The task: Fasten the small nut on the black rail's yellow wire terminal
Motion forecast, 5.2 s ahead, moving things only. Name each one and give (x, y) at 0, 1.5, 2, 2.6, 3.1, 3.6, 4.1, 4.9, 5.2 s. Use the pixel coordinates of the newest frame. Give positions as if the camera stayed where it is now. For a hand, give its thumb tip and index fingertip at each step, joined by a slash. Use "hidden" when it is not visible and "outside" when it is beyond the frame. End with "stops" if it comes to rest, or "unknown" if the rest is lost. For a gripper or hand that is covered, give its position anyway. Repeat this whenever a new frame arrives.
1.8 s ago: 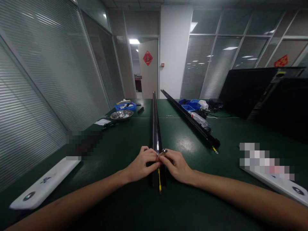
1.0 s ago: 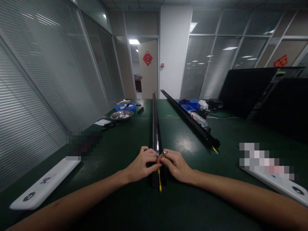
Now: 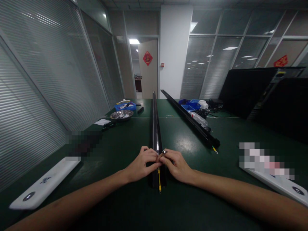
right hand: (116, 158)/(115, 165) (116, 158)/(115, 165) (116, 159)/(115, 164) (115, 160)/(114, 163) (115, 161)/(115, 164) (115, 160)/(115, 165) (123, 143)/(121, 157) (120, 158)/(116, 155) (119, 158)/(116, 155)

